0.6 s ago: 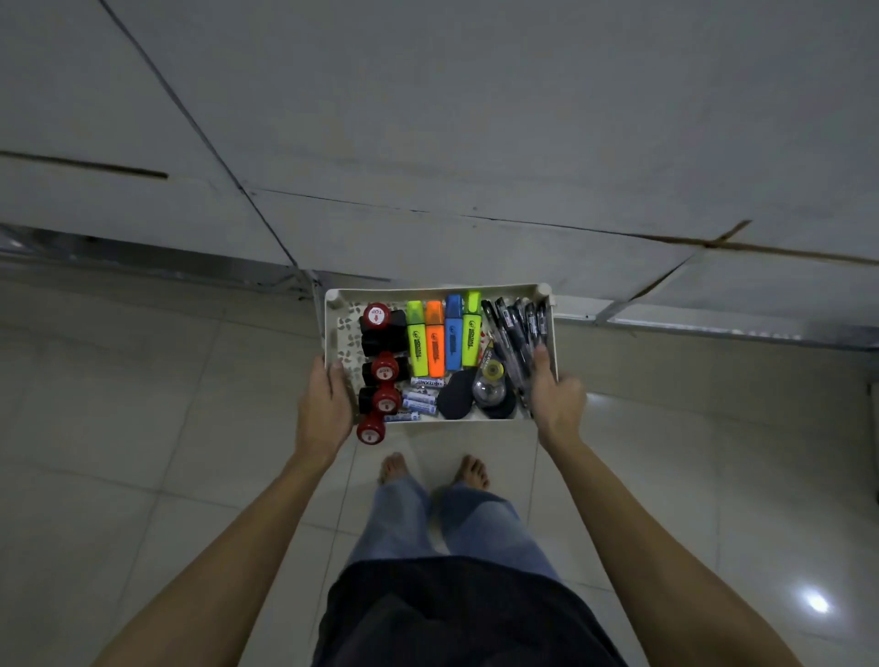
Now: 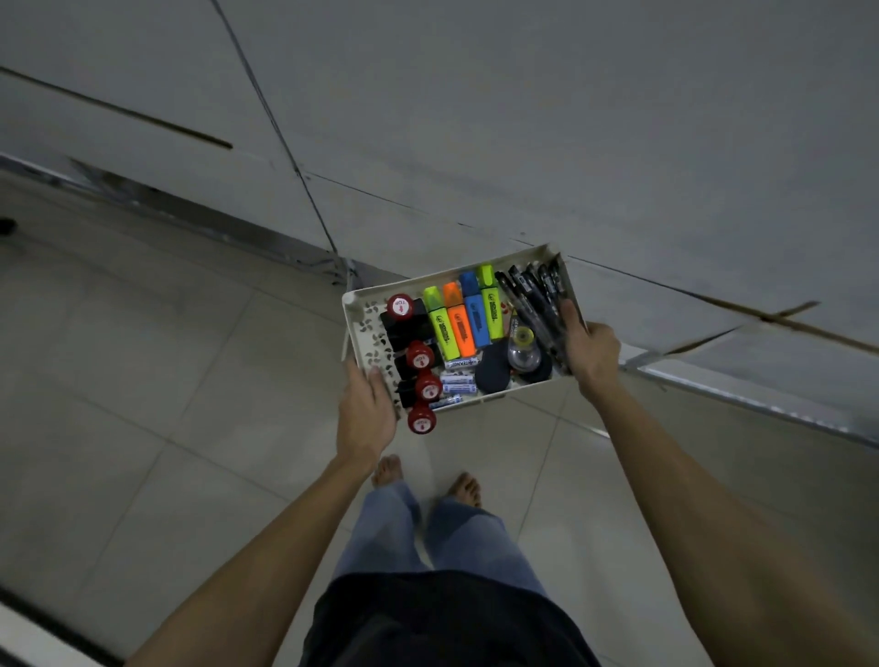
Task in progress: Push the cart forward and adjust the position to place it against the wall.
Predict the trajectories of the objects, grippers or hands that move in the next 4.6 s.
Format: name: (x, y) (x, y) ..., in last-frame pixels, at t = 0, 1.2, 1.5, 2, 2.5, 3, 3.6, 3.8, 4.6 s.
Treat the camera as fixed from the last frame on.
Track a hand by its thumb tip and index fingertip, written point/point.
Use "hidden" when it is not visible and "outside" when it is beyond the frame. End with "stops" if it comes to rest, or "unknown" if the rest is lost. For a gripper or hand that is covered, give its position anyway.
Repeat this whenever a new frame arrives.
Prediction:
white multi-tier plastic cart with stationery: (463, 337) (499, 309) (496, 307) (505, 284) (505, 284) (509, 281) (517, 280) (518, 281) (523, 276)
left hand: (373, 364)/(373, 362) (421, 242)/(416, 242) (367, 267)/(386, 278) (402, 368)/(408, 366) (434, 370)/(422, 344) (439, 364)/(428, 337) (449, 359)/(438, 340) (453, 360)/(442, 344) (435, 357)/(436, 354)
right hand: (568, 298)/(577, 345) (595, 308)/(574, 345) (585, 344)/(588, 348) (521, 406)/(544, 395) (496, 390)/(522, 384) (498, 380)/(523, 371) (510, 377)/(535, 367) (515, 374)/(535, 364) (525, 383)/(527, 378)

